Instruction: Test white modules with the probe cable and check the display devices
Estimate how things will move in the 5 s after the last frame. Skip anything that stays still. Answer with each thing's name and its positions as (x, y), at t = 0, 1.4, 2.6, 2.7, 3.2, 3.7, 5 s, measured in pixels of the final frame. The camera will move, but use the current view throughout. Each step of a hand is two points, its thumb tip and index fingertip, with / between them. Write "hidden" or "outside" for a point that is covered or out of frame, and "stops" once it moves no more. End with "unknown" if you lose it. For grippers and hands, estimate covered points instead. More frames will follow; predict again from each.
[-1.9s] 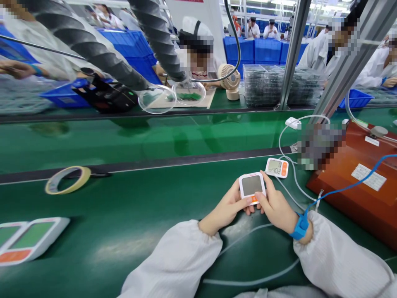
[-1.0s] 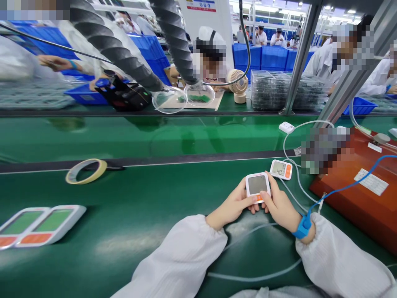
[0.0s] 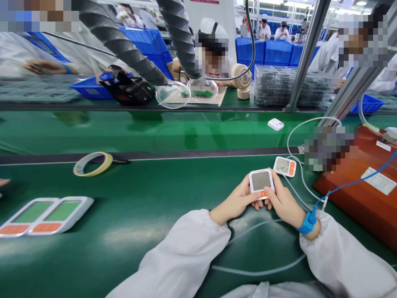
white monitor with orange buttons: (262, 183) (252, 178) (245, 167) stops
white monitor with orange buttons: (61, 215) (61, 215) (209, 188) (220, 185) (253, 192) (255, 195) (256, 195)
translucent test tube: (253, 227) (253, 227) (257, 195) (260, 190) (266, 192) (269, 195) (272, 196)
left hand: (264, 193)/(262, 176) (248, 175)/(246, 169) unknown
right hand: (266, 188)/(267, 170) (247, 233)/(248, 223) (272, 198)/(254, 189) (270, 195)/(259, 188) (268, 193)/(259, 185) (266, 194)/(262, 197) (264, 195)/(263, 200)

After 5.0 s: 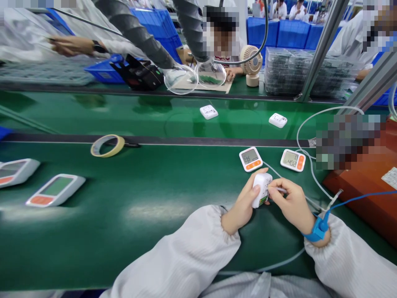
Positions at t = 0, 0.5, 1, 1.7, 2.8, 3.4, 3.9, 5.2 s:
white monitor with orange buttons: (262, 189) (262, 189) (263, 189) (258, 182) (267, 181) stops
translucent test tube: (278, 190) (277, 191) (277, 192) (275, 173) (294, 175) stops
left hand: (259, 185)/(267, 171) (261, 186)/(268, 172) (260, 186)/(268, 172) (259, 183)/(256, 161) (270, 192)/(264, 164) stops
right hand: (270, 188)/(268, 193) (269, 190)/(268, 196) (269, 190)/(268, 198) (275, 187)/(274, 179) (272, 186)/(274, 165) stops

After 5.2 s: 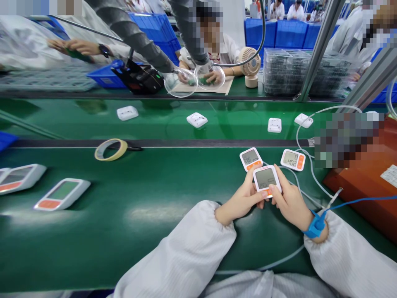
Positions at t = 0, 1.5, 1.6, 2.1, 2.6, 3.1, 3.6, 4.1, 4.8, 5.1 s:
white monitor with orange buttons: (62, 194) (96, 181) (113, 182) (187, 186) (212, 192) (248, 202) stops
translucent test tube: (259, 269) (247, 265) (236, 256) (266, 193) (272, 204) (267, 206) (268, 209) stops
left hand: (270, 192)/(263, 165) (122, 173)/(97, 177) (134, 176)/(108, 177) (195, 187)/(186, 166) unknown
right hand: (271, 187)/(272, 166) (246, 271)/(250, 270) (248, 252)/(248, 254) (271, 196)/(264, 193) (269, 210)/(259, 201) (264, 208)/(259, 211) (263, 209)/(260, 213) stops

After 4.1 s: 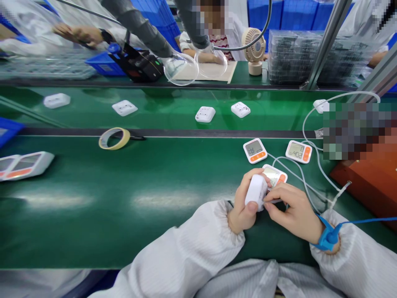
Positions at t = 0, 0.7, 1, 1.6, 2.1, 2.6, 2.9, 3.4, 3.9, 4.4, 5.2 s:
white monitor with orange buttons: (256, 191) (255, 191) (256, 192) (256, 192) (257, 193) (255, 184) (270, 181) stops
translucent test tube: (273, 200) (275, 200) (275, 201) (274, 202) (273, 202) (284, 216) (291, 225) stops
right hand: (268, 201)/(265, 206) (268, 200)/(266, 205) (268, 201)/(267, 207) (267, 202)/(267, 210) (267, 203)/(267, 210) (262, 209)/(262, 181) (278, 183)/(274, 164) (275, 185)/(271, 165) stops

